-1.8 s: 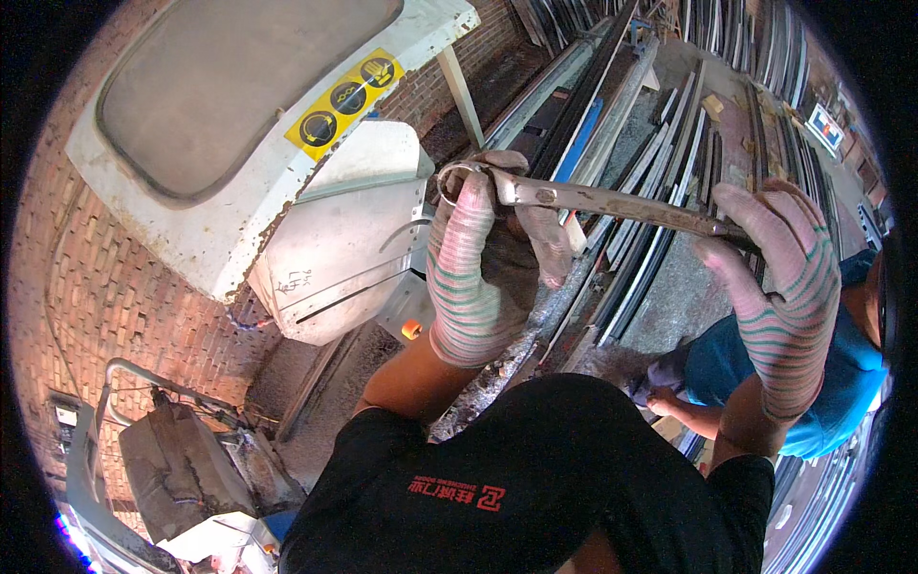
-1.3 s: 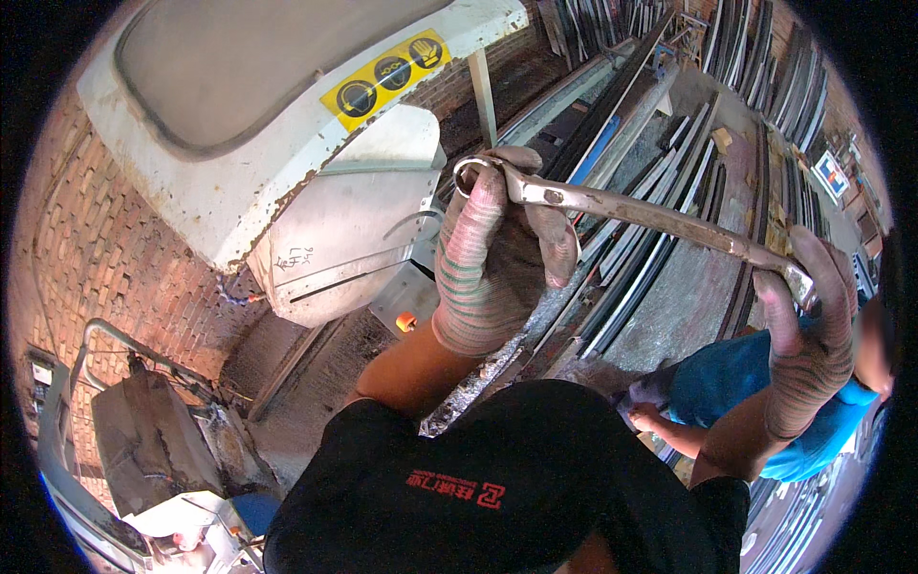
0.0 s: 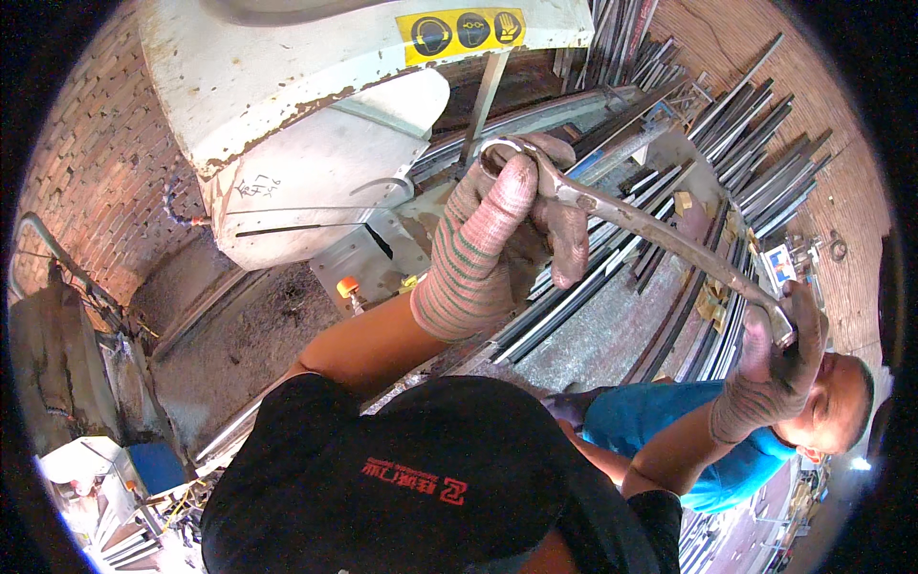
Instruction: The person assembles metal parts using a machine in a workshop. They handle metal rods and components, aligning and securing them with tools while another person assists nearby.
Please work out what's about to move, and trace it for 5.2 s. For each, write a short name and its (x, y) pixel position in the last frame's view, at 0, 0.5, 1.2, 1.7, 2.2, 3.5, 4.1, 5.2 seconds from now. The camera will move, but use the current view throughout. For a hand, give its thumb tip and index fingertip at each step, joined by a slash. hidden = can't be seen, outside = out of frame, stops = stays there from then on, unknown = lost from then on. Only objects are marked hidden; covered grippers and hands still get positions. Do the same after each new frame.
long metal ring wrench: (656, 231) (660, 224) (655, 232) (660, 243) (648, 240) (681, 305) (697, 359) (438, 398)
left hand: (516, 154)/(571, 149) (486, 140)/(532, 147) (458, 125)/(521, 124) (477, 141)/(538, 127) (526, 169)/(557, 159) (668, 291)/(673, 265) (692, 375)/(699, 334) (442, 405)/(432, 412)
right hand: (746, 307)/(798, 284) (727, 303)/(781, 270) (762, 301)/(757, 276) (765, 300)/(752, 274) (749, 320)/(747, 295) (710, 375)/(720, 373) (714, 414)/(717, 399) (540, 441)/(544, 429)

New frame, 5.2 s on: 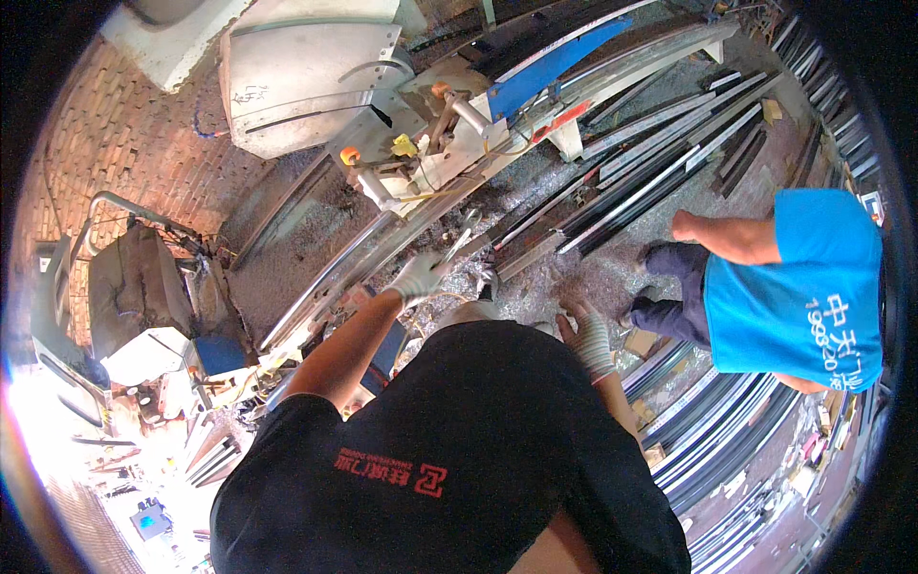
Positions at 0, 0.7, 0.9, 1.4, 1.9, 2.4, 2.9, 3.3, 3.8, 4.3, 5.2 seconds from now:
long metal ring wrench: (448, 258) (411, 267) (412, 289) (425, 341) (427, 340) (419, 339) (411, 344) (414, 344) (411, 338) (400, 284) (417, 209)
left hand: (450, 265)/(443, 274) (410, 268)/(411, 277) (407, 296)/(402, 307) (410, 353)/(402, 352) (412, 350)/(404, 351) (408, 348)/(402, 346) (403, 352)/(396, 350) (405, 351)/(398, 351) (404, 350)/(396, 349) (403, 291)/(397, 295) (400, 202)/(406, 199)
right hand: (559, 317)/(564, 303) (510, 278)/(516, 268) (475, 243)/(481, 234) (441, 165)/(435, 170) (436, 141)/(421, 151) (479, 188)/(465, 197) (523, 323)/(524, 321) (526, 369)/(524, 371) (525, 373)/(522, 373) (551, 345)/(553, 344) (581, 353)/(582, 352)

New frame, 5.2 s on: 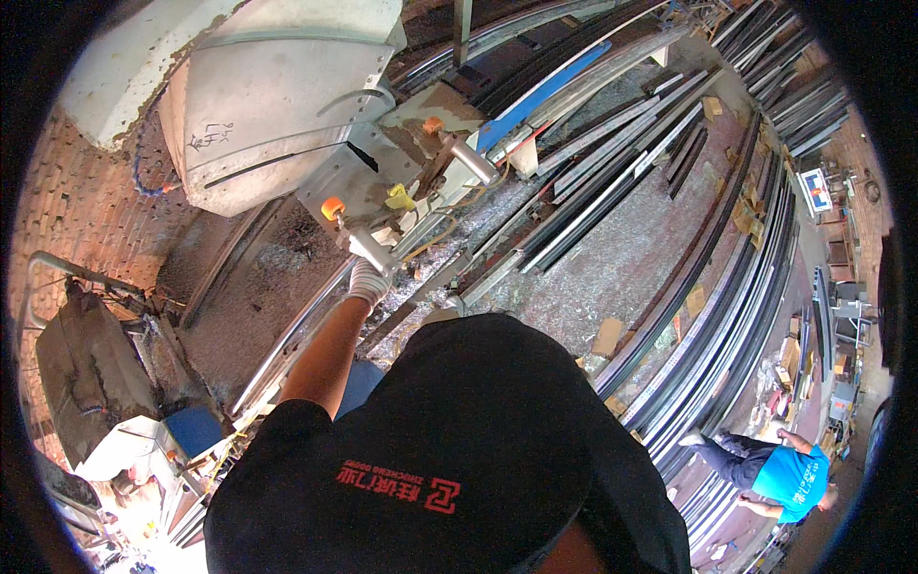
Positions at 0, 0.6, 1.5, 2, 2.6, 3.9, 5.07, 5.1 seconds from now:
long metal ring wrench: (394, 254) (407, 255) (429, 265) (428, 266) (411, 263) (427, 260) (406, 269) (406, 269)
left hand: (375, 248)/(381, 243) (401, 255)/(401, 244) (420, 228)/(422, 226) (410, 266)/(412, 258) (387, 255)/(396, 250) (422, 269)/(419, 263) (375, 260)/(384, 260) (373, 260)/(383, 259)

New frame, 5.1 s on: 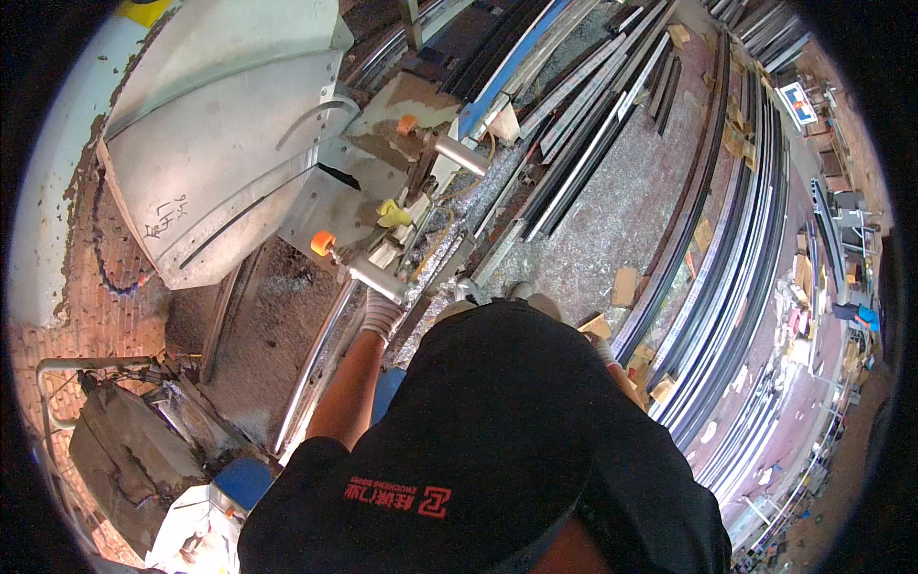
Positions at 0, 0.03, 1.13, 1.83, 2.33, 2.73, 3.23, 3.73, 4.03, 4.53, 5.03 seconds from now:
long metal ring wrench: (412, 271) (412, 271) (437, 256) (411, 273) (410, 266) hidden hidden hidden hidden hidden hidden
left hand: (378, 270)/(387, 268) (376, 271)/(385, 266) (435, 260)/(425, 255) (395, 288)/(398, 283) (376, 273)/(384, 271) (398, 304)/(394, 294) (427, 258)/(423, 247) (434, 246)/(430, 234) (438, 243)/(434, 230) (439, 241)/(435, 227) (431, 248)/(426, 233)
right hand: (579, 340)/(576, 339) (579, 340)/(576, 339) (595, 345)/(595, 342) (583, 335)/(581, 336) (579, 331)/(577, 333) (579, 345)/(578, 343) (569, 337)/(567, 337) (566, 331)/(566, 329) stops

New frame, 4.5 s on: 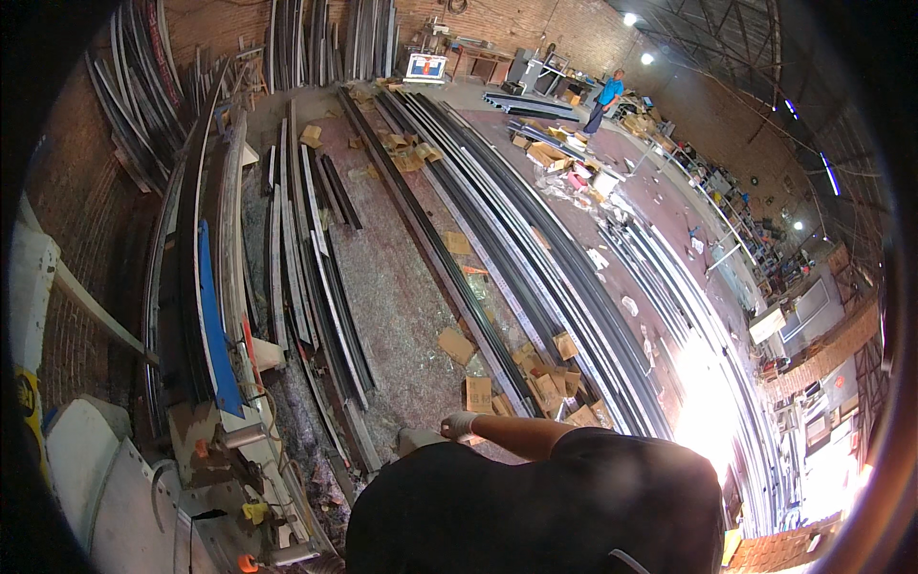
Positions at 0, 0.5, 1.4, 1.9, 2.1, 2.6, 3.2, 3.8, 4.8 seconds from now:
long metal ring wrench: hidden hidden hidden hidden hidden (303, 489) (319, 503) (341, 520) (326, 528)
left hand: (315, 481)/(302, 476) (317, 491)/(302, 485) (329, 540)/(324, 537) (323, 539)/(318, 542) (319, 531)/(315, 535) (309, 493)/(310, 500) (337, 495)/(324, 492) (348, 535)/(346, 536) (344, 552)/(351, 554)
right hand: (442, 436)/(446, 433) (443, 437)/(447, 435) (457, 425)/(455, 425) (443, 430)/(445, 428) (448, 433)/(450, 432) (461, 422)/(461, 419) (461, 419)/(460, 417) (421, 406)/(429, 405) (302, 495)/(302, 497)

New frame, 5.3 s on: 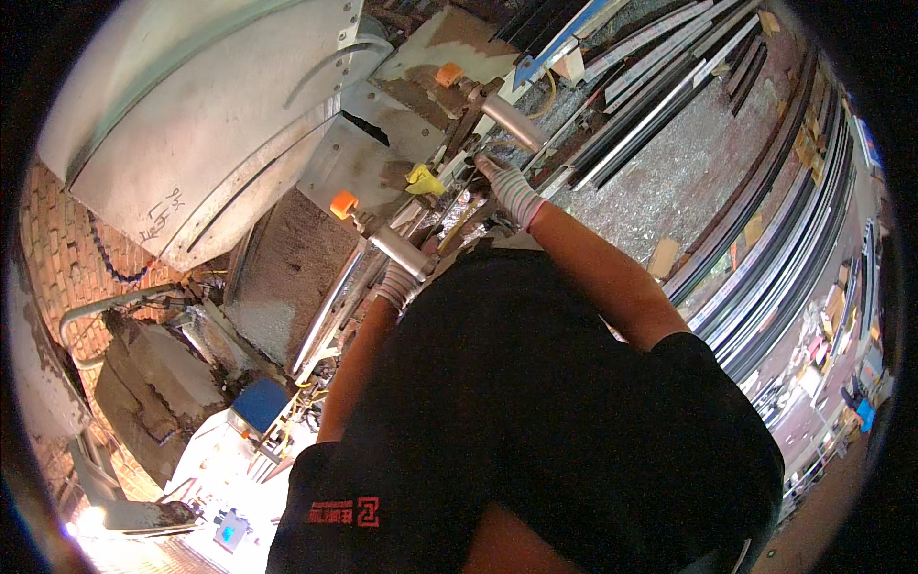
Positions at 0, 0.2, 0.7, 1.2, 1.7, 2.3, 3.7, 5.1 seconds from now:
long metal ring wrench: (446, 220) (446, 222) (445, 221) (437, 229) (429, 229) (431, 231) (423, 231) hidden
left hand: (416, 228)/(431, 222) (414, 235)/(428, 230) (433, 249)/(432, 238) (415, 254)/(418, 249) (415, 284)/(408, 272) (410, 276)/(404, 264) (405, 281)/(401, 270) (519, 164)/(521, 125)
right hand: (474, 158)/(472, 160) (477, 154)/(473, 153) (474, 162)/(468, 158) (472, 170)/(482, 157) (491, 158)/(492, 149) (462, 165)/(462, 160) (458, 167)/(458, 171) (489, 142)/(458, 139)

